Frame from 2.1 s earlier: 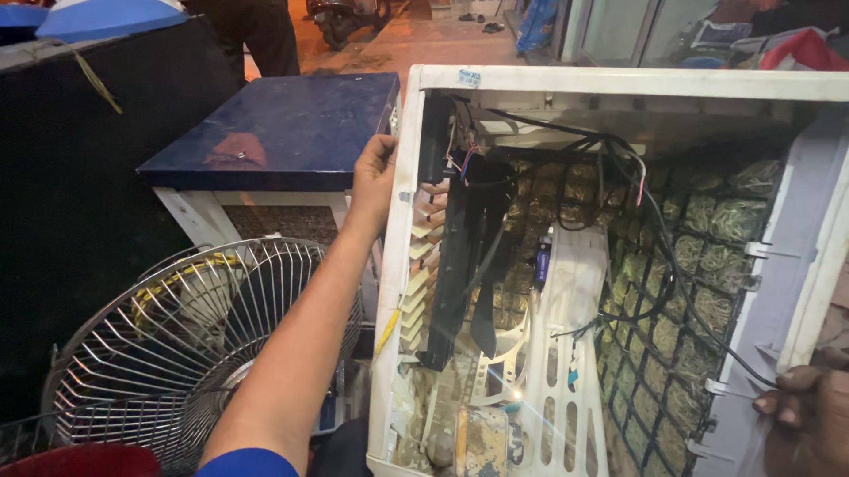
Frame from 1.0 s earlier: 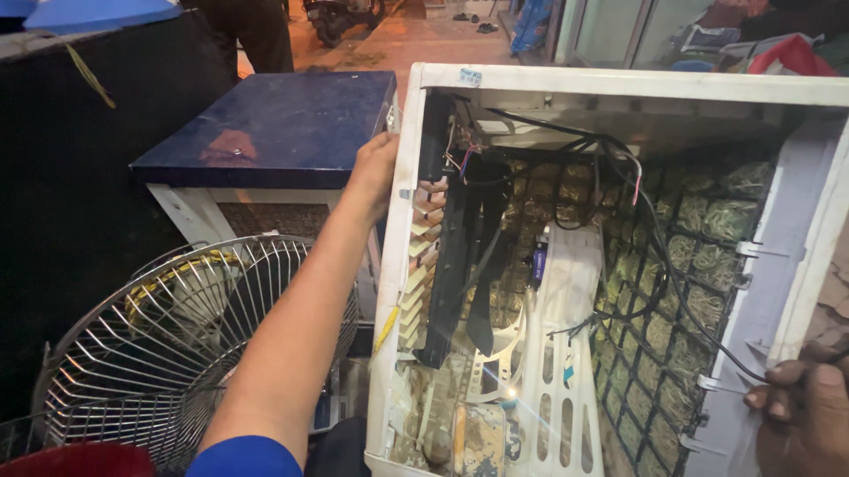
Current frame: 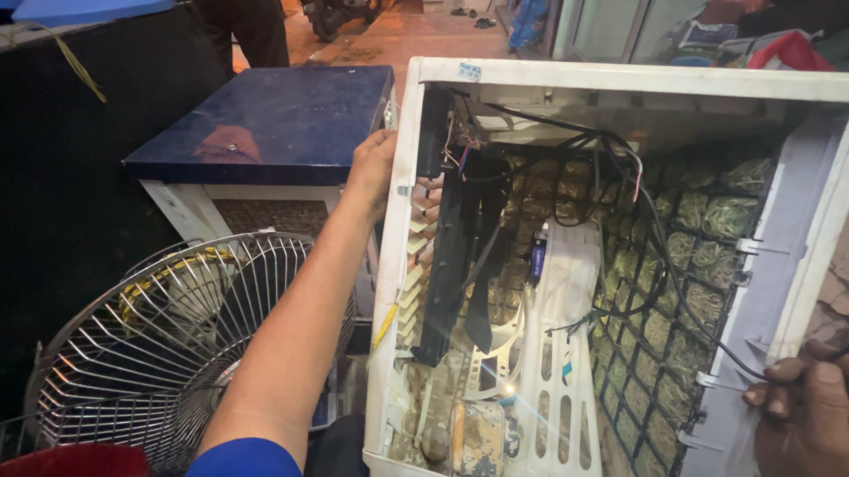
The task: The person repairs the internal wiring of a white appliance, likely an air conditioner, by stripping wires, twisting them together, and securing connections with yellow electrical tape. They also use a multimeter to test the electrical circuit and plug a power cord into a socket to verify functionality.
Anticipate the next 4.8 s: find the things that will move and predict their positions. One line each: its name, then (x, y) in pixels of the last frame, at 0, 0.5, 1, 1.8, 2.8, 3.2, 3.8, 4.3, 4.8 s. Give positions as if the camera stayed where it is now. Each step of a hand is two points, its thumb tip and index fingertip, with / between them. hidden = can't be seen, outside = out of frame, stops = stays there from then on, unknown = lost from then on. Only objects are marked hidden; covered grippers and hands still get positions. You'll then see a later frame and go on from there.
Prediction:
black electrical cable: (686, 302) (685, 303) (687, 303) (689, 303) (689, 305) (685, 300) (696, 309) (694, 312) (698, 289)
left hand: (402, 133)/(410, 141) (403, 136)/(411, 144) (402, 135)/(410, 143) (404, 131)/(409, 137) (404, 134)/(410, 149) (396, 136)/(406, 151) (400, 152)/(400, 150) stops
right hand: (828, 382)/(810, 366) (823, 382)/(809, 367) (823, 381)/(807, 369) (829, 389)/(810, 369) (830, 385)/(813, 370) (824, 383)/(810, 362) (807, 356)/(787, 355) (789, 352)/(777, 360) (761, 357)/(766, 353)

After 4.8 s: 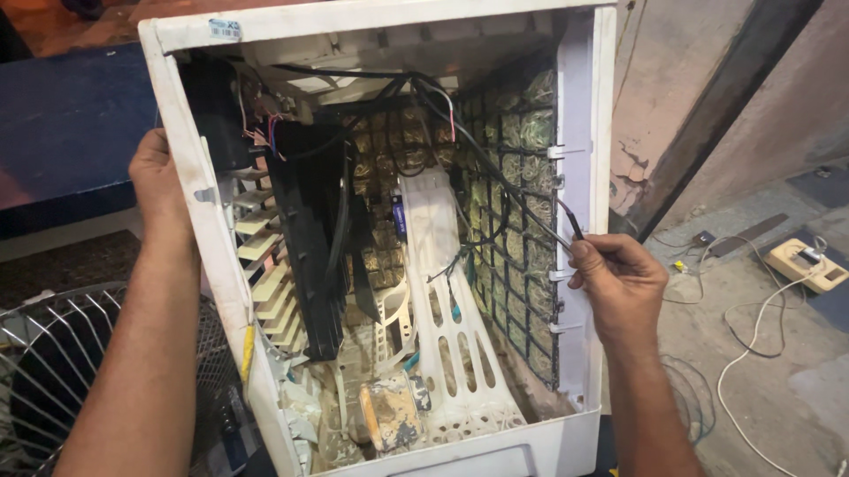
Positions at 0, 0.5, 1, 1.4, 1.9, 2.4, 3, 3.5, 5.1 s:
black electrical cable: (523, 205) (522, 221) (520, 217) (469, 220) (436, 218) (435, 220) (428, 213) (427, 213) (399, 250)
left hand: (197, 137)/(195, 138) (192, 139)/(192, 142) (194, 136)/(193, 138) (188, 125)/(201, 135) (179, 124)/(198, 136) (175, 123)/(195, 141) (180, 124)/(201, 142) (179, 125)/(201, 140) (413, 320)/(426, 280)
right hand: (578, 248)/(581, 243) (580, 240)/(582, 244) (578, 239)/(578, 242) (483, 247)/(488, 236) (401, 255)/(402, 250) (396, 251)/(402, 251) (393, 247)/(402, 248) (391, 250)/(395, 244) (458, 272)/(462, 264)

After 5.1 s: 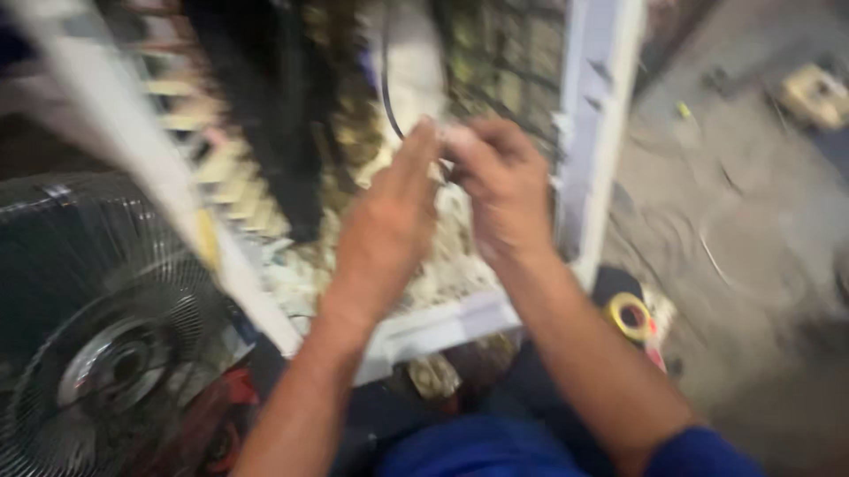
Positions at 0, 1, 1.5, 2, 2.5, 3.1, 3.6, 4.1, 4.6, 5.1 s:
black electrical cable: (390, 106) (472, 105) (383, 57) (407, 26) hidden hidden hidden hidden hidden hidden
brown and white extension socket box: hidden hidden hidden hidden (640, 323) (641, 330) (672, 324) (766, 288) (700, 290) (684, 284)
white power cord with plug: hidden hidden hidden hidden (636, 313) (647, 326) (677, 331) (823, 293) (751, 284) (787, 290)
left hand: (416, 196)/(429, 144) (426, 198)/(445, 150) (415, 222)/(430, 179) (425, 210)/(438, 168) (412, 184)/(433, 152) (341, 193)/(345, 195) (394, 168)/(388, 164) (482, 370)/(498, 309) (692, 286)/(636, 222) (675, 283)/(632, 224)

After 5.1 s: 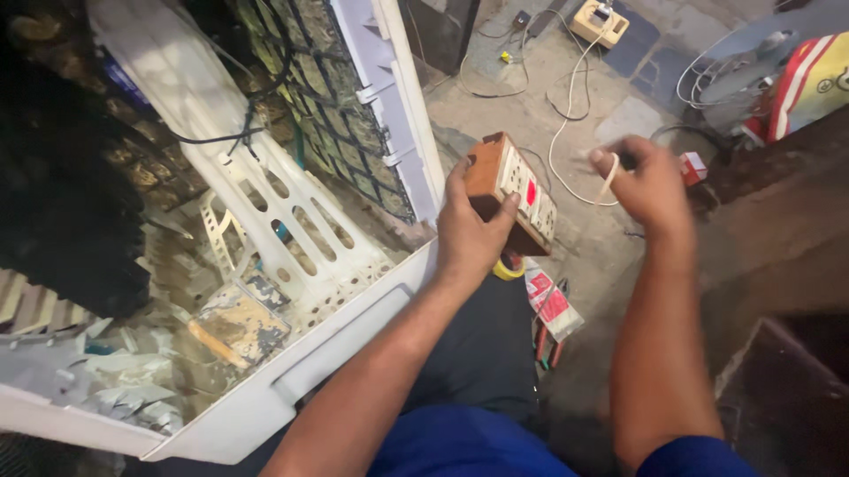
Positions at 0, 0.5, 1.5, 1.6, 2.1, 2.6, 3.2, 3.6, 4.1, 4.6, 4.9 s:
brown and white extension socket box: (512, 195) (550, 174) (538, 231) (531, 228) stops
white power cord with plug: (610, 170) (608, 244) (560, 269) (564, 267) hidden hidden hidden hidden hidden hidden hidden
grey pump power cable: outside outside outside outside outside outside outside outside outside outside (101, 34)
left hand: (516, 197)/(465, 155) (535, 180)/(491, 137) (384, 397)/(390, 343) (381, 379)/(383, 330) (183, 365)/(185, 370) (118, 384)/(65, 370) (195, 383)/(167, 360) outside outside outside outside
right hand: (600, 165)/(610, 161) (606, 203)/(562, 198) (569, 259)/(571, 266) (576, 253)/(576, 265) (518, 271)/(528, 278) (537, 208)/(540, 206) (224, 22)/outside outside outside outside (115, 2)/(126, 3)

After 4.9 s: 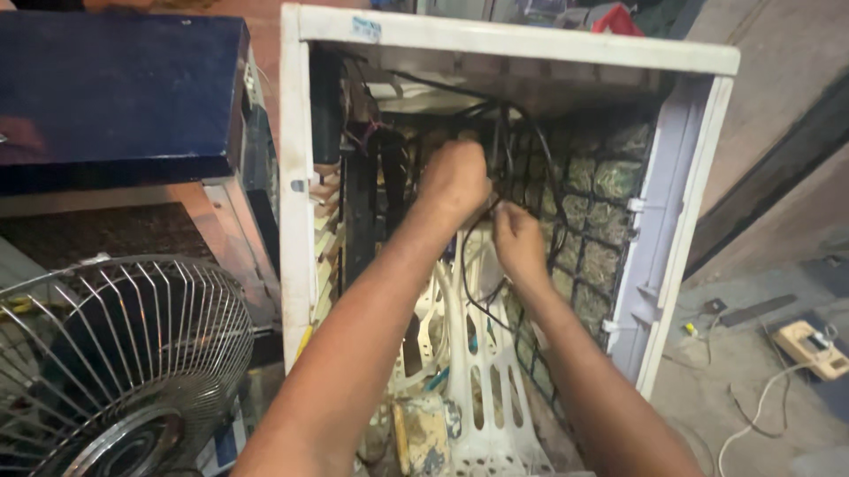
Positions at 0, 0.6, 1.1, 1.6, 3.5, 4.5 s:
worn yellow water pump: (423, 432) (416, 421) (411, 414) outside (524, 448) (523, 426)
blue water hose: (438, 379) (438, 379) (438, 379) (458, 421) (718, 376) outside
grey pump power cable: (488, 219) (637, 363) (577, 373) (594, 373) outside (538, 415)
left hand: (479, 172)/(473, 155) (474, 388)/(456, 361) (445, 369)/(438, 374) outside/(437, 473) outside/(532, 458) outside/(523, 463)
right hand: (500, 206)/(495, 204) (634, 364)/(622, 346) (626, 383)/(596, 378) (494, 473)/(488, 403) (838, 472)/outside (542, 416)/(526, 405)

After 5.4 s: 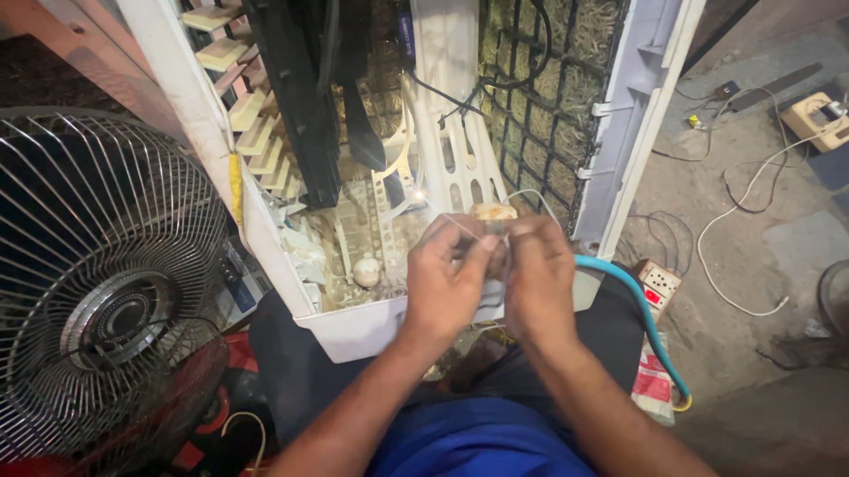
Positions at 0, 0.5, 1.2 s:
left hand: (488, 236)/(483, 236) (490, 230)/(485, 221) (489, 193)/(485, 184)
right hand: (525, 217)/(518, 219) (520, 205)/(515, 209) (526, 199)/(513, 195)

